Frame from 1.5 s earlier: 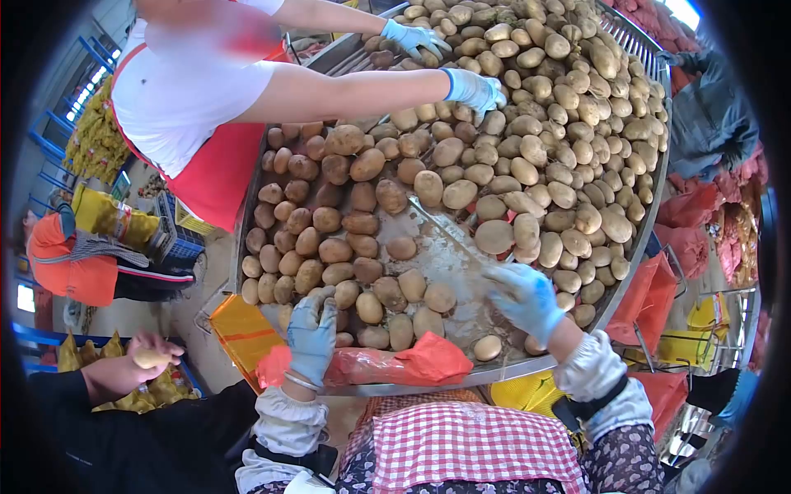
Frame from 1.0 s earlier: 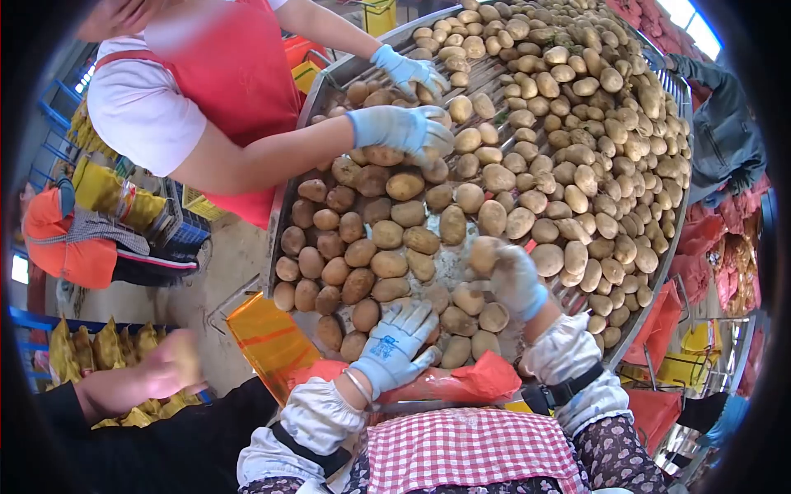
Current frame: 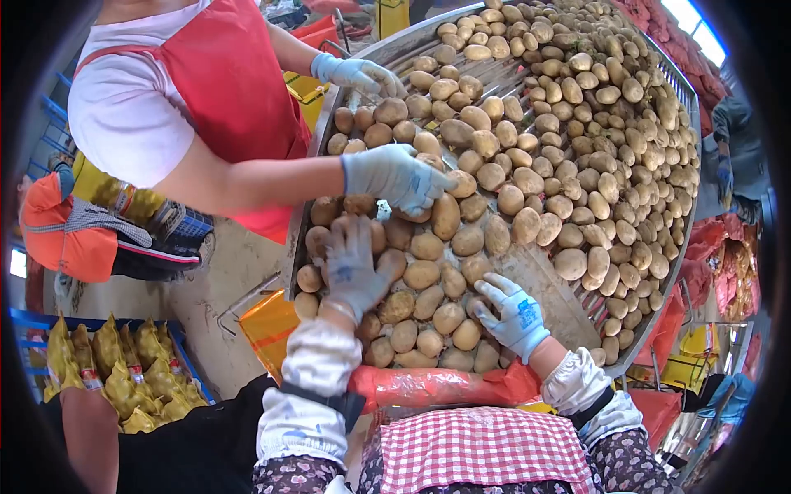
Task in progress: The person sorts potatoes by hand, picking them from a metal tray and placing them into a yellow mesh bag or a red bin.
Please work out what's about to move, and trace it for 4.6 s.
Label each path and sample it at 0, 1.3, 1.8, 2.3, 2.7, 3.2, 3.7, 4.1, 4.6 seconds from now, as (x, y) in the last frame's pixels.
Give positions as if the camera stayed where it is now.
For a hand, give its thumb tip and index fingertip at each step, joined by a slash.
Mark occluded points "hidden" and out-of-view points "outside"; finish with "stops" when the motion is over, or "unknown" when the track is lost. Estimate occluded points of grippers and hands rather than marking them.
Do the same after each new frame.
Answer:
long mottled potato: hidden hidden hidden hidden (496, 340) (543, 353) (548, 350) (555, 342) (531, 340)
small brown potato: hidden (523, 329) (523, 329) (519, 342) (584, 354) (612, 382) (632, 381) (653, 346) hidden
left hand: (389, 258)/(366, 224) (436, 346)/(423, 289) (387, 331)/(384, 301) (425, 343)/(411, 319) (494, 369)/(489, 319) (539, 372)/(547, 328) (550, 372)/(545, 326) (550, 341)/(555, 339) (500, 323)/(528, 330)
right hand: (476, 310)/(476, 287) (497, 352)/(515, 318) (480, 344)/(485, 324) (478, 348)/(479, 326) (496, 367)/(499, 318) (566, 330)/(546, 333) (578, 339)/(566, 334) (585, 352)/(602, 313) (540, 357)/(549, 316)

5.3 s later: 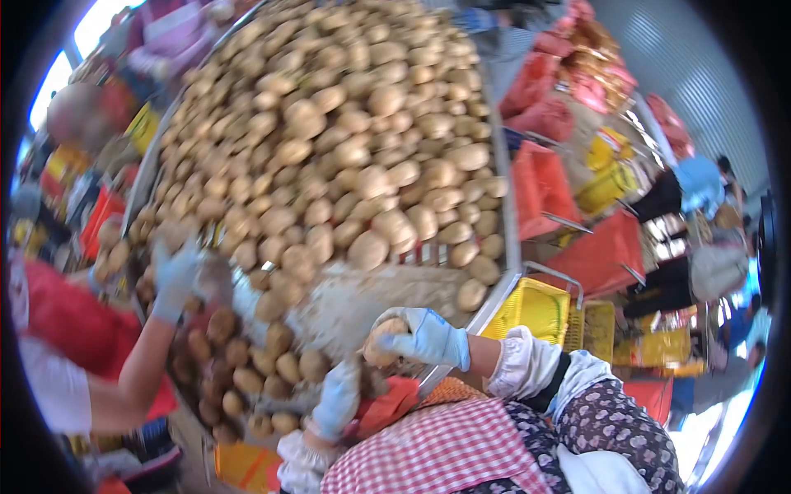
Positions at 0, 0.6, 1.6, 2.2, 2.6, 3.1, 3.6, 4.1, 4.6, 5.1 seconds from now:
long mottled potato: (386, 342) (579, 175) hidden hidden hidden hidden hidden hidden hidden hidden
large round potato: (368, 249) (368, 249) (368, 249) (346, 273) (303, 292) (290, 344) (297, 331) (390, 301) (409, 317) (424, 330)
oval tan potato: (299, 263) hidden hidden hidden (300, 321) (263, 370) (261, 389) (386, 348) (395, 295) (371, 312)
left hand: (349, 362)/(366, 353) (407, 339)/(400, 309) (324, 297)/(289, 270) (296, 325)/(273, 303) (273, 305)/(305, 298) (231, 371)/(256, 343) (227, 378)/(246, 354) (371, 317)/(376, 296) (411, 310)/(412, 313) (350, 309)/(364, 296)
right hand: (388, 341)/(384, 324) (595, 175)/(574, 175) (486, 194)/(482, 168) (363, 288)/(352, 253) (347, 296)/(336, 262) (296, 318)/(278, 275) (290, 315)/(283, 320) (387, 304)/(378, 273) (428, 302)/(417, 286) (416, 292)/(397, 304)

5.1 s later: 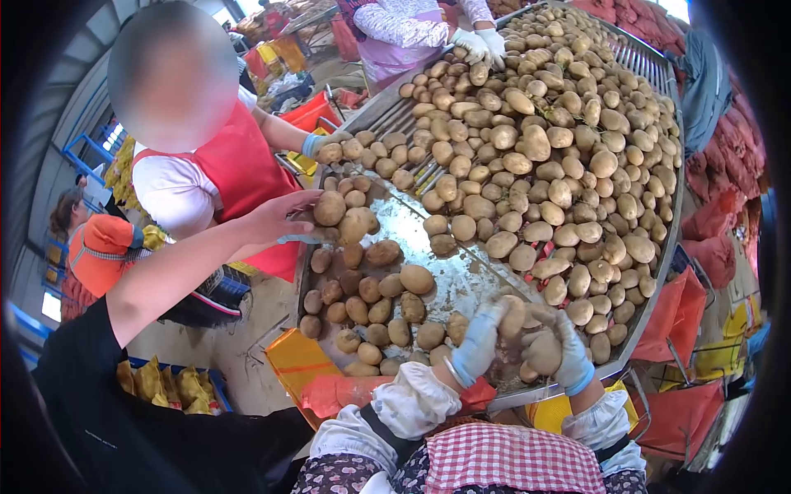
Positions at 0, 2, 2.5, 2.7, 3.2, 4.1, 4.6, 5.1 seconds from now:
large round potato: (541, 350) (512, 317) (538, 330) (530, 348) (569, 370) hidden hidden hidden
oval tan potato: (510, 316) (468, 328) (483, 308) (501, 312) (558, 336) hidden hidden hidden
pale oval potato: hidden hidden hidden hidden hidden hidden (508, 282) (544, 301)
large oblong potato: (639, 247) (639, 247) (639, 247) (639, 247) (639, 247) (639, 247) (636, 241) (599, 307)
left hand: (500, 301)/(515, 299) (446, 311)/(469, 303) (461, 298)/(477, 281) (508, 328)/(493, 279) (481, 326)/(480, 289) (506, 263)/(512, 234) (500, 278)/(507, 268) (535, 270)/(557, 277)
right hand: (553, 321)/(534, 321) (522, 288)/(499, 296) (547, 308)/(525, 302) (540, 311)/(510, 317) (589, 336)/(542, 330) (636, 321)/(651, 298) (630, 248)/(639, 227) (619, 283)/(603, 274)

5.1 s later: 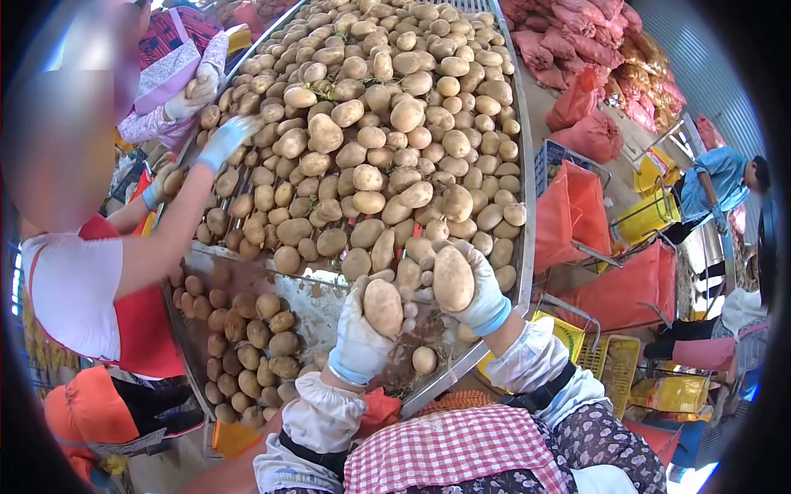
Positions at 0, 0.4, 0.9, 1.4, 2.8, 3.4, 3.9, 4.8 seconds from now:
pale oval potato: (382, 306) (370, 318) (385, 324) hidden hidden hidden hidden hidden
large oblong potato: (452, 279) (547, 340) hidden hidden hidden hidden hidden hidden
round tan potato: hidden hidden hidden hidden (242, 412) (278, 404) (301, 375) hidden
left hand: (356, 280)/(386, 274) (339, 300)/(370, 295) (319, 380)/(334, 373) (370, 413)/(357, 399) (252, 415)/(211, 401) (300, 414)/(234, 395) (316, 387)/(268, 358) (230, 360)/(208, 348)
right hand: (464, 244)/(439, 244) (541, 299)/(542, 276) (395, 288)/(369, 312) (388, 405)/(389, 386) (262, 414)/(257, 387) (283, 392)/(284, 380) (306, 370)/(301, 361) (282, 372)/(283, 358)

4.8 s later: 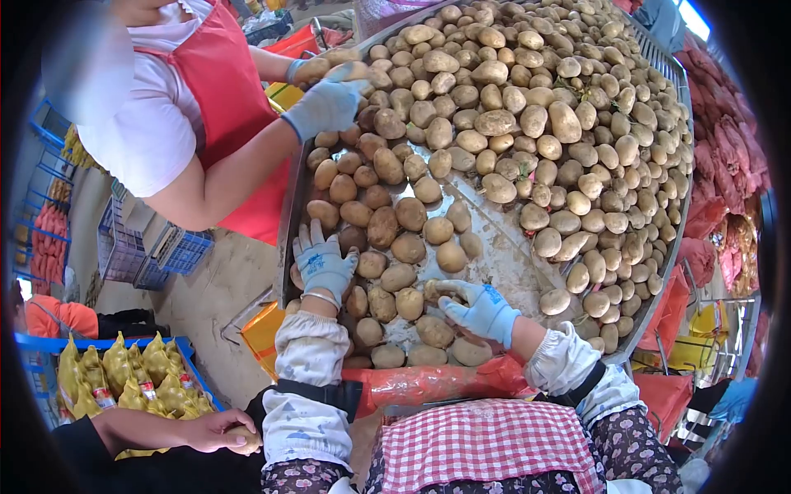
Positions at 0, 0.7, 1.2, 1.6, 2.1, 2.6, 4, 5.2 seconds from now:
large dark potato: hidden (509, 319) (554, 332) (598, 335) (663, 350) hidden hidden hidden
smooth brown potato: hidden hidden hidden (598, 371) (658, 374) (672, 317) hidden hidden
left hand: (353, 256)/(330, 229) (508, 341)/(494, 295) (550, 355)/(542, 312) (563, 350)/(569, 317) (581, 332)/(588, 312) (602, 327)/(607, 300) (527, 272)/(521, 237) (580, 281)/(607, 293)
right hand: (441, 305)/(438, 288) (515, 321)/(519, 290) (560, 346)/(561, 301) (607, 337)/(589, 330) (674, 342)/(667, 343) (692, 316)/(680, 297) (582, 309)/(589, 289) (633, 282)/(624, 282)

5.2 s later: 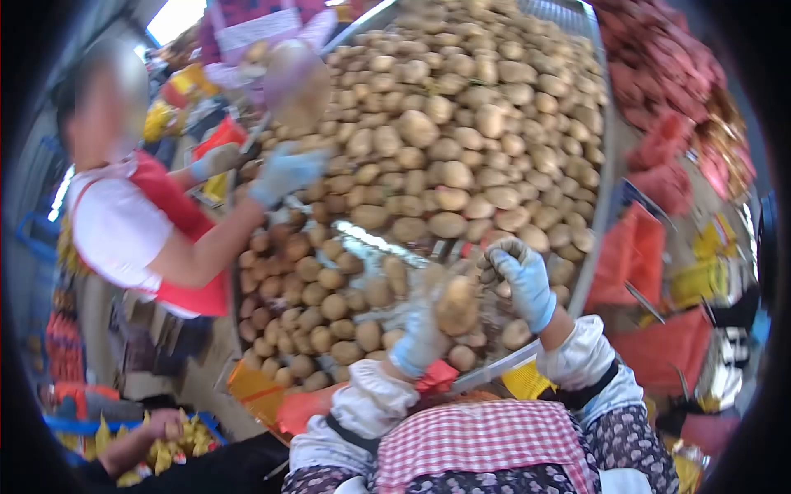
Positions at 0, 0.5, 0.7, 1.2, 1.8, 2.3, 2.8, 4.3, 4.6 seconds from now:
long blemished potato: (457, 304) (453, 303) (445, 309) (431, 302) (468, 287) hidden hidden hidden hidden
plump golden potato: hidden hidden hidden hidden hidden (410, 276) (387, 291) (455, 342) (495, 328)
left hand: (418, 276)/(473, 275) (428, 273)/(466, 265) (416, 281)/(453, 271) (400, 274)/(439, 265) (406, 292)/(396, 255) (386, 266)/(415, 259) (366, 264)/(398, 263) (444, 330)/(462, 300) (425, 288)/(416, 258)
right hand: (497, 253)/(489, 256) (487, 309)/(492, 265) (456, 321)/(461, 300) (503, 272)/(466, 264) (504, 274)/(473, 267) (597, 261)/(616, 236) (486, 265)/(484, 232) (444, 366)/(461, 309) (479, 360)/(507, 296)

